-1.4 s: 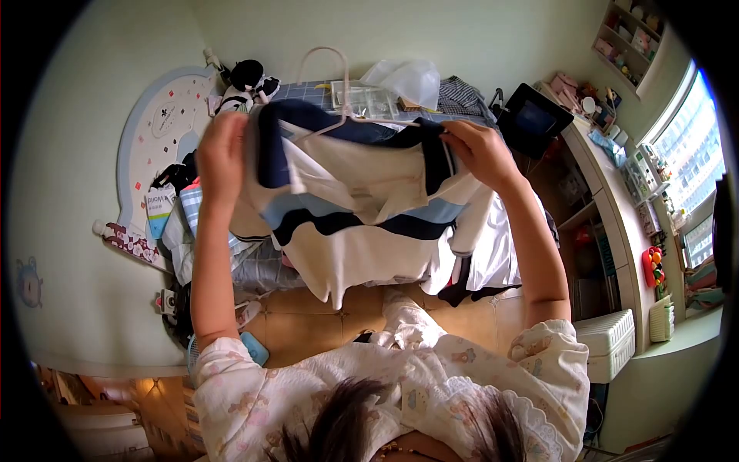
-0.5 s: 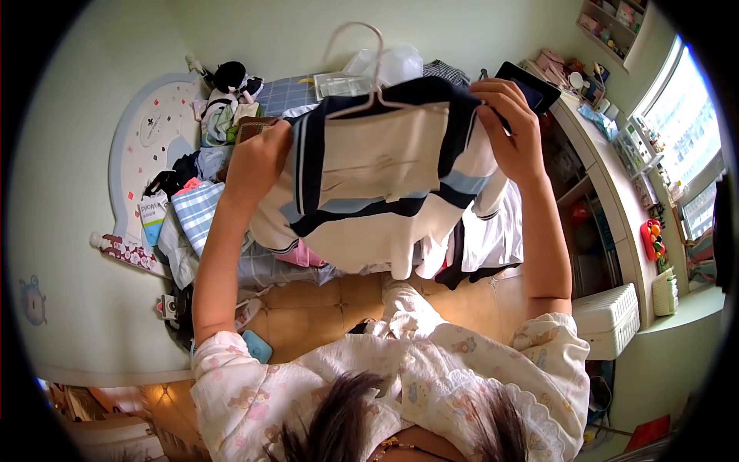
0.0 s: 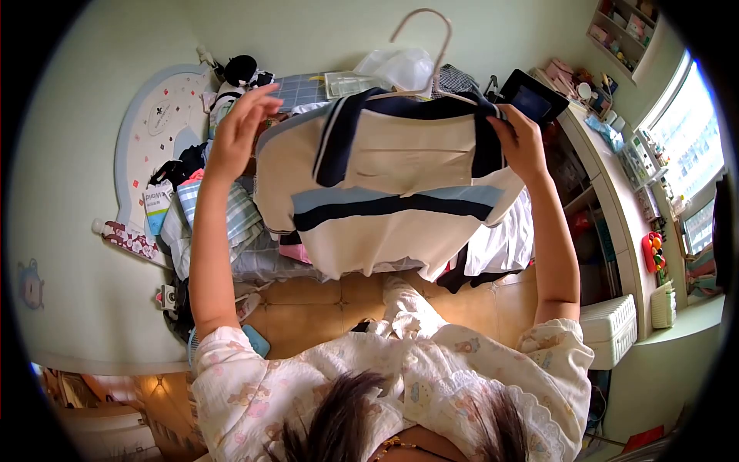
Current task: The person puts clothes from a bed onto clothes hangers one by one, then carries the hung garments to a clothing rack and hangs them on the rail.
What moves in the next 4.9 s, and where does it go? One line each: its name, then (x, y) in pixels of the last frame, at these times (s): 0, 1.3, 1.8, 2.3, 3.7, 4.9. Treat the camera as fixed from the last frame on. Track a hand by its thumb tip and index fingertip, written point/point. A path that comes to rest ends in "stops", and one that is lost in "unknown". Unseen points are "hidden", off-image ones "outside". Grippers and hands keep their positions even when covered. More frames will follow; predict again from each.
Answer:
white polo shirt with blue stripes: (393, 199) (461, 242) (513, 224) (491, 188) stops
pale pink hanger: (434, 88) (514, 177) (551, 158) (493, 125) hidden hidden
black T-shirt with neon panels: hidden (330, 166) (330, 166) (330, 166) (325, 171) (314, 97)
left hand: (263, 106)/(278, 91) (409, 183)/(413, 174) (490, 168)/(496, 157) (464, 144)/(467, 130) (301, 168)/(292, 167) (264, 86)/(250, 85)
right hand: (490, 119)/(492, 108) (569, 215)/(569, 209) (590, 184)/(588, 179) (517, 138)/(519, 129) (368, 180)/(363, 181) (354, 55)/(353, 55)

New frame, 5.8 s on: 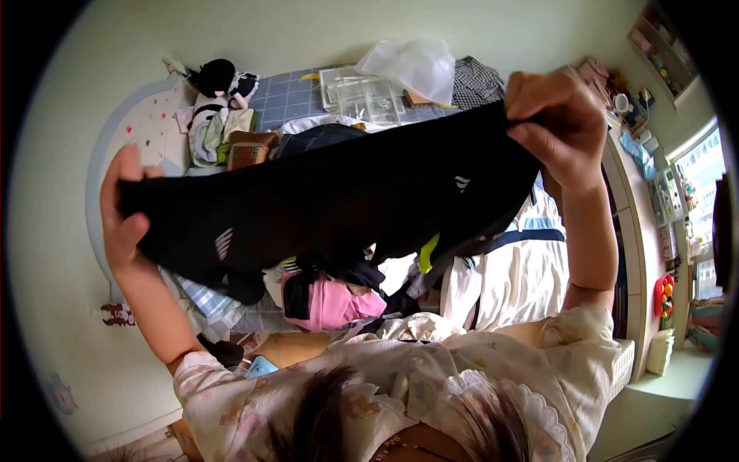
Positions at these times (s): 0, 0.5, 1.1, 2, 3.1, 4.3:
black T-shirt with neon panels: (341, 208) (343, 213) (361, 235) (345, 202) (352, 219) (347, 236)
white hanger: hidden hidden (435, 203) (398, 164) (390, 153) (365, 174)
left hand: (138, 221)/(138, 150) (283, 156)/(287, 143) (348, 216)/(334, 201) (393, 194)/(395, 197) (318, 180)/(311, 181) (315, 197)/(307, 192)
right hand: (507, 134)/(514, 113) (396, 130)/(394, 120) (431, 209)/(440, 207) (418, 199)/(416, 197) (431, 172)/(425, 160) (401, 185)/(395, 171)

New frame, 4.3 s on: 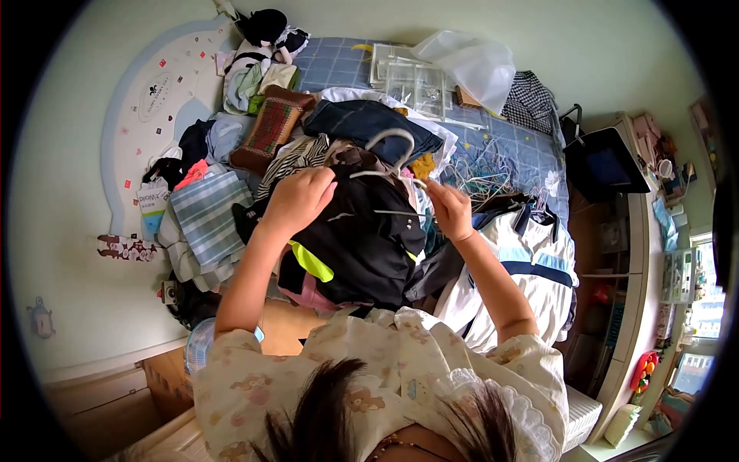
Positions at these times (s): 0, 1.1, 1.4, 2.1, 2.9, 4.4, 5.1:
white polo shirt with blue stripes: (529, 271) (529, 271) (529, 271) (529, 271) (529, 271) (529, 271) (526, 233)
black T-shirt with neon panels: (358, 237) (412, 308) (414, 346) outside (587, 432) (546, 269) (551, 246)
white hanger: (395, 173) (404, 243) (317, 281) (554, 436) (611, 397) (547, 220) (552, 230)
white collared shirt: hidden hidden hidden hidden hidden (495, 290) (529, 220)
left hand: (334, 186)/(327, 179) (320, 265)/(310, 266) (265, 342)/(256, 337) (422, 458)/(420, 457) (551, 425)/(554, 424) (546, 233)/(538, 230) (558, 227)/(554, 228)
right hand: (430, 195)/(428, 180) (497, 257)/(501, 248) (547, 335)/(593, 320) (571, 425)/(576, 420) (621, 404)/(622, 404) (558, 230)/(559, 219) (555, 212)/(550, 210)

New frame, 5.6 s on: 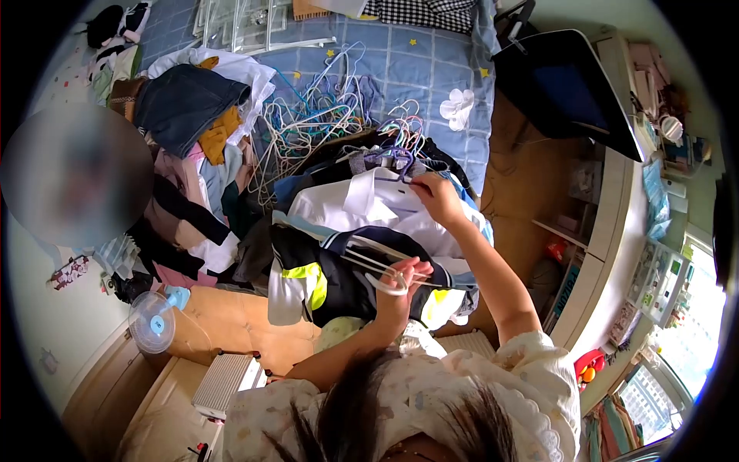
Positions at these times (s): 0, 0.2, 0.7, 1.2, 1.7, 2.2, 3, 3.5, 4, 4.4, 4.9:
white polo shirt with blue stripes: (364, 237) (329, 226) (312, 295) (324, 389) (306, 436) outside outside outside outside stops
pale pink hanger: (387, 256) (369, 281) (324, 426) outside outside outside outside outside outside stops
black T-shirt with neon panels: (344, 283) (341, 314) (325, 420) outside outside outside outside outside outside stops
white hanger: (387, 277) (379, 288) (330, 405) outside outside outside outside outside outside stops
white collared shirt: (375, 208) (382, 230) (355, 387) (315, 457) outside outside outside outside outside stops
purple hanger: (404, 176) (397, 252) (347, 426) outside outside outside outside outside outside stops
left hand: (409, 268)/(415, 259) (403, 283)/(400, 256) (356, 413)/(356, 388) outside outside outside outside outside outside stops
right hand: (413, 188)/(414, 184) (422, 260)/(421, 251) (415, 418)/(408, 417) outside outside outside outside outside outside outside outside

